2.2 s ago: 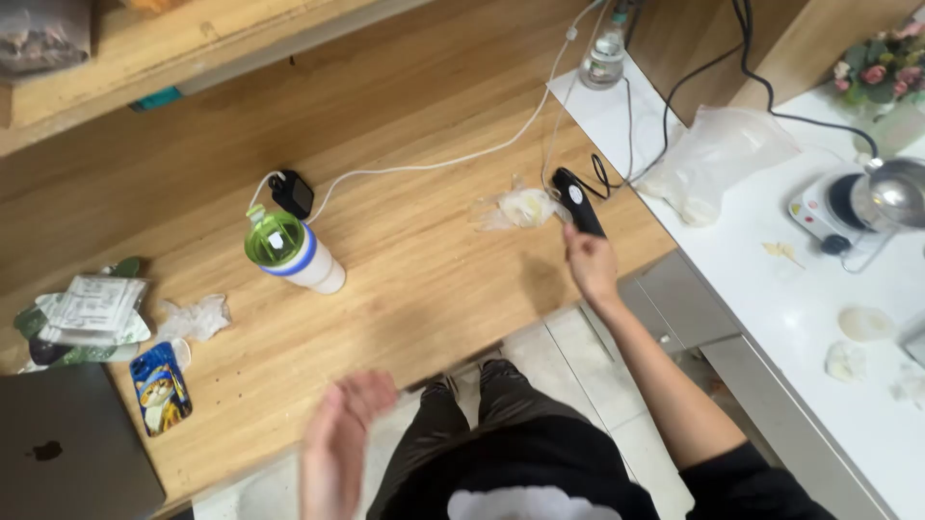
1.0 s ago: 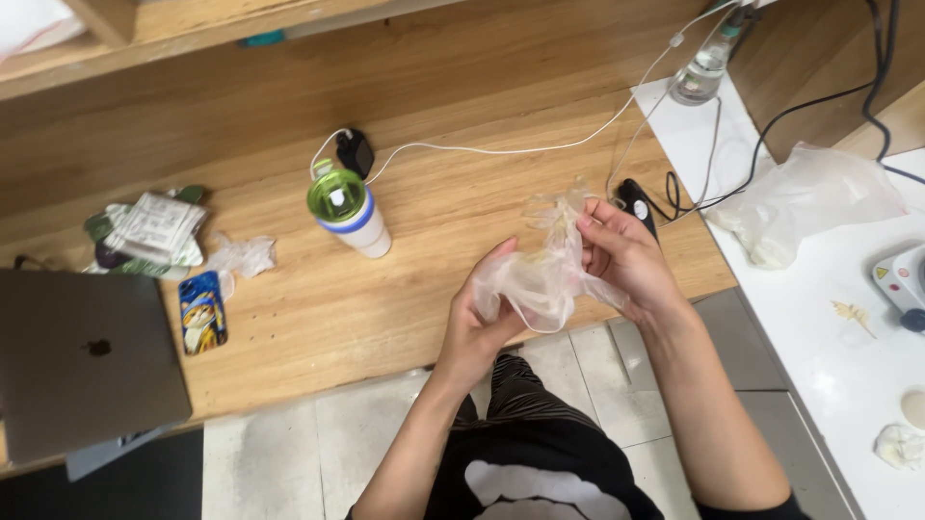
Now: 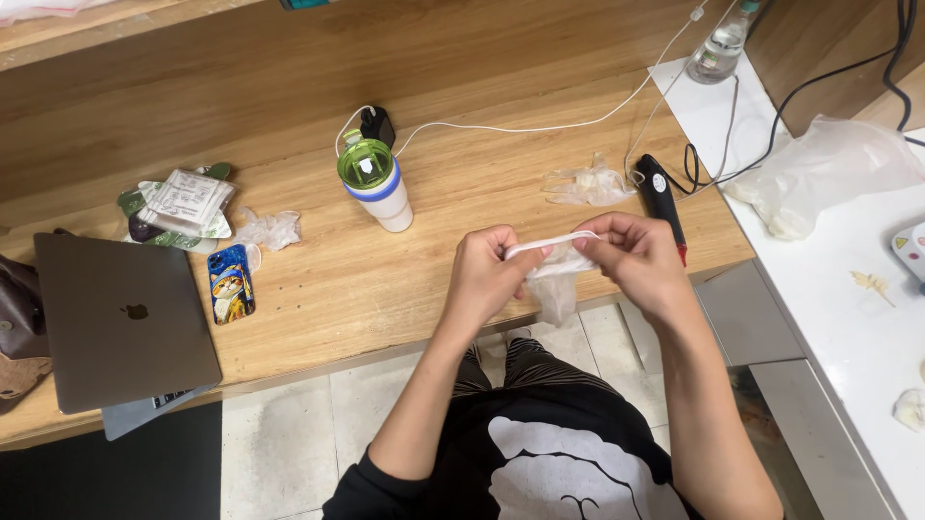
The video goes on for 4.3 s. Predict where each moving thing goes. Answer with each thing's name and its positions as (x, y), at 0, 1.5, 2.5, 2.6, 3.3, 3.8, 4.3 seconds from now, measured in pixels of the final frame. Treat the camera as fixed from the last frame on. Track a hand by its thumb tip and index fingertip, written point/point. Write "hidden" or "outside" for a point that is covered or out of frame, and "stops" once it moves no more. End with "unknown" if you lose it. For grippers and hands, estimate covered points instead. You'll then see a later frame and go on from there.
translucent disposable glove: (554, 274) (500, 254) (567, 309) (577, 300) (514, 272) (547, 235) (529, 233)
left hand: (542, 257)/(523, 272) (503, 295)/(509, 266) (553, 280)/(562, 283) (544, 253)/(553, 251) (532, 307)/(529, 314) (526, 288)/(540, 295) (517, 276)/(522, 252)
right hand: (581, 245)/(576, 234) (511, 290)/(519, 273) (552, 247)/(570, 270) (571, 222)/(570, 240) (520, 263)/(529, 273) (523, 260)/(528, 265) (506, 273)/(519, 292)

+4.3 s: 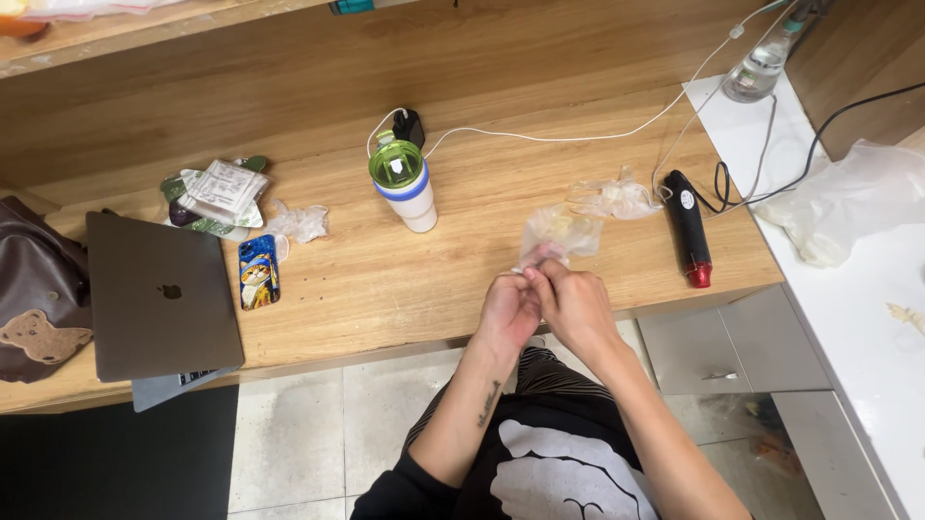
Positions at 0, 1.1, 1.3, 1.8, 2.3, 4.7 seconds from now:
translucent disposable glove: (558, 235) (527, 267) (520, 258) (503, 233) (487, 240) (487, 244)
left hand: (542, 277)/(548, 254) (556, 295)/(561, 282) (567, 290)/(566, 270) (482, 214)/(510, 221) (470, 222)/(488, 214) (444, 228)/(487, 207)
right hand: (531, 274)/(542, 294) (548, 267)/(548, 270) (534, 268)/(533, 271) (522, 303)/(514, 271) (501, 288)/(509, 289) (480, 300)/(496, 303)

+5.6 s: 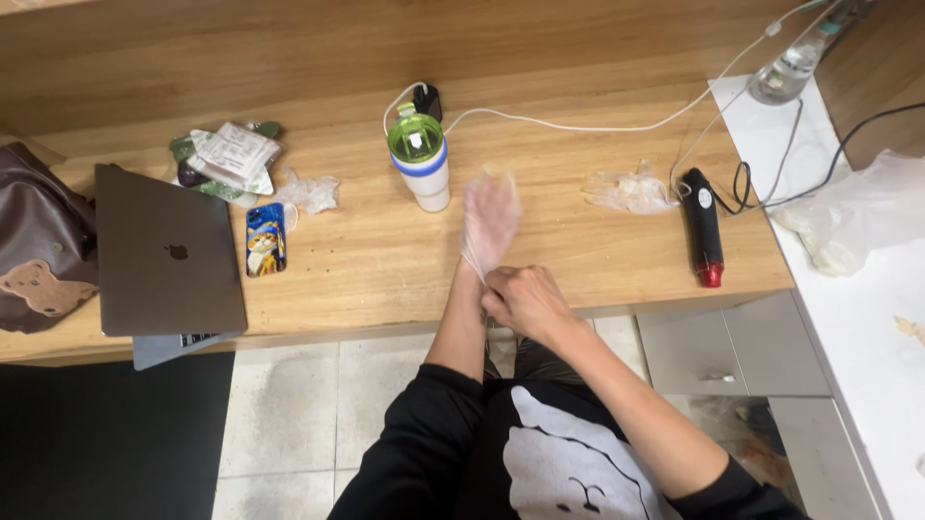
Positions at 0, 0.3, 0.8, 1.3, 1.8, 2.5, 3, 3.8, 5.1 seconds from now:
translucent disposable glove: (490, 220) (484, 214) (482, 206) (479, 204) (508, 192) (507, 182) (524, 192) (514, 197) (494, 207)
left hand: (465, 188)/(489, 179) (461, 174)/(486, 157) (438, 173)/(468, 140) (434, 173)/(478, 143) (474, 143)/(516, 101) (468, 140)/(513, 90) (566, 169)/(539, 129) (461, 166)/(526, 135) (460, 164)/(531, 157)
right hand: (486, 295)/(503, 304) (495, 273)/(501, 274) (522, 221)/(513, 235) (517, 232)/(512, 243) (546, 230)/(537, 226) (549, 216)/(553, 215) (501, 286)/(533, 228) (487, 272)/(482, 265) (492, 263)/(496, 256)

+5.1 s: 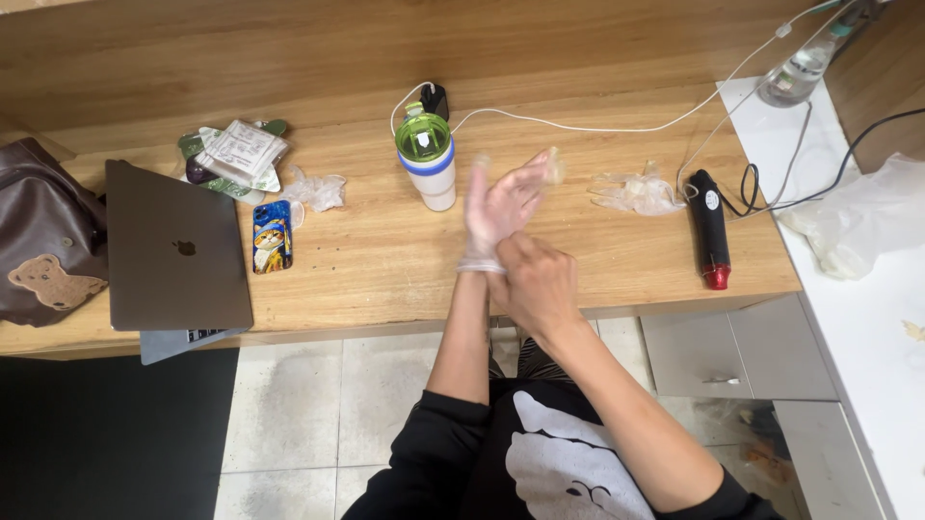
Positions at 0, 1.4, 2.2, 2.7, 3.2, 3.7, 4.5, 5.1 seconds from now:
translucent disposable glove: (502, 209) (582, 265) (570, 288) (572, 267) (571, 279) (570, 294) (551, 293) (516, 298)
translucent disposable glove: (637, 192) (637, 192) (637, 192) (637, 192) (637, 192) (637, 192) (637, 192) (615, 209)
left hand: (468, 166)/(539, 160) (537, 171)/(649, 159) (551, 284)/(564, 267) (619, 264)/(644, 211) (607, 261)/(650, 215) (610, 276)/(636, 239) (635, 303)/(607, 246) (533, 256)/(512, 277)
right hand: (498, 266)/(503, 259) (569, 250)/(554, 245) (621, 240)/(609, 241) (662, 224)/(661, 227) (614, 251)/(620, 254) (617, 269)/(623, 281) (603, 242)/(597, 244) (623, 227)/(626, 227)

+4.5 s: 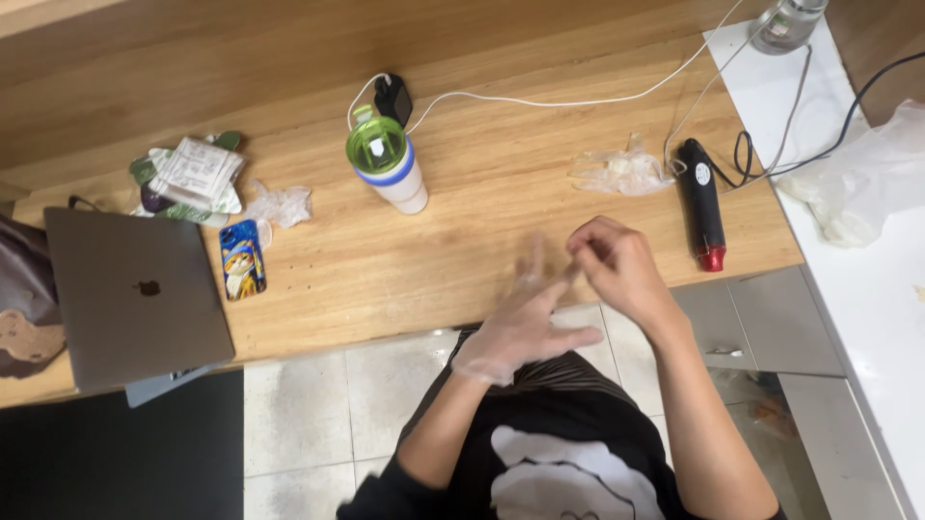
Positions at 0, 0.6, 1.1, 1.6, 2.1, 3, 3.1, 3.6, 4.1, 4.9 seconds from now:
translucent disposable glove: (520, 325) (492, 317) (498, 335) (455, 349) (441, 325) (449, 319) (452, 320) (479, 326) (512, 327) (514, 332)
translucent disposable glove: (623, 172) (601, 187) (577, 277) (532, 319) (497, 328) (491, 369) (490, 373) (492, 384) (492, 400) (524, 263)
left hand: (611, 339)/(582, 262) (508, 267)/(486, 294) (570, 307)/(563, 260) (522, 296)/(503, 321) (492, 293)/(479, 298) (500, 329)/(503, 303) (500, 331)/(504, 310) (520, 330)/(524, 319) (544, 325)/(561, 324) (547, 287)/(539, 274)
right hand: (580, 251)/(573, 253) (611, 207)/(615, 206) (583, 242)/(576, 241) (572, 303)/(571, 272) (535, 340)/(511, 315) (503, 400)/(513, 391) (499, 392)/(510, 389) (522, 374)/(533, 385) (512, 362)/(524, 375) (573, 259)/(542, 249)

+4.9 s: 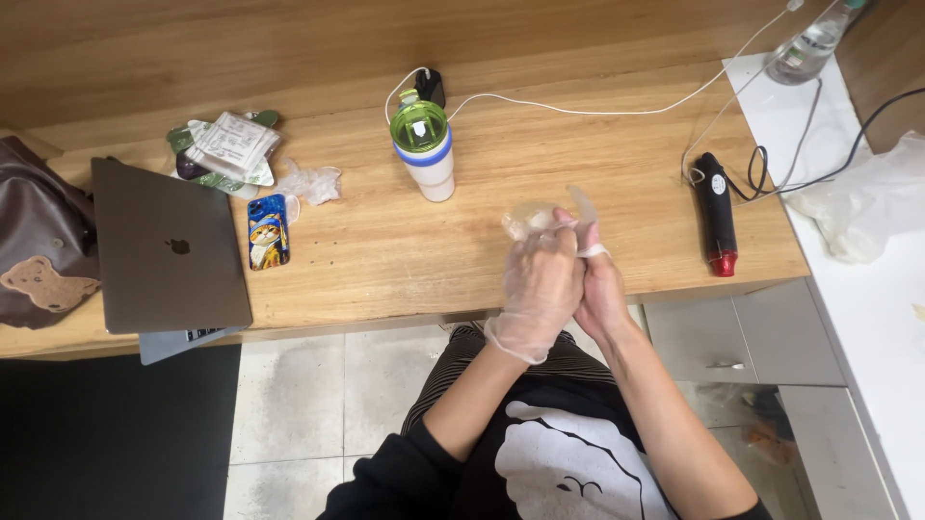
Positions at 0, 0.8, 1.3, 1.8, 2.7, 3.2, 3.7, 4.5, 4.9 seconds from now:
translucent disposable glove: (541, 293) (498, 265) (560, 242) (579, 272) (458, 225) (550, 276) (554, 261) (552, 279) (542, 296)
translucent disposable glove: (556, 225) (539, 295) (624, 162) (633, 188) (596, 237) (588, 231) (555, 205) (515, 354) (506, 344)
left hand: (574, 251)/(567, 240) (536, 244)/(550, 229) (598, 220)/(586, 213) (630, 247)/(617, 246) (480, 170)/(482, 176) (584, 240)/(589, 228) (579, 226)/(590, 235) (566, 287)/(572, 285) (555, 322)/(559, 317)
right hand: (597, 232)/(567, 225) (534, 233)/(525, 228) (624, 158)/(619, 145) (687, 167)/(637, 155) (646, 203)/(587, 191) (600, 220)/(570, 213) (538, 261)/(517, 262) (501, 314)/(501, 316) (491, 343)/(485, 338)

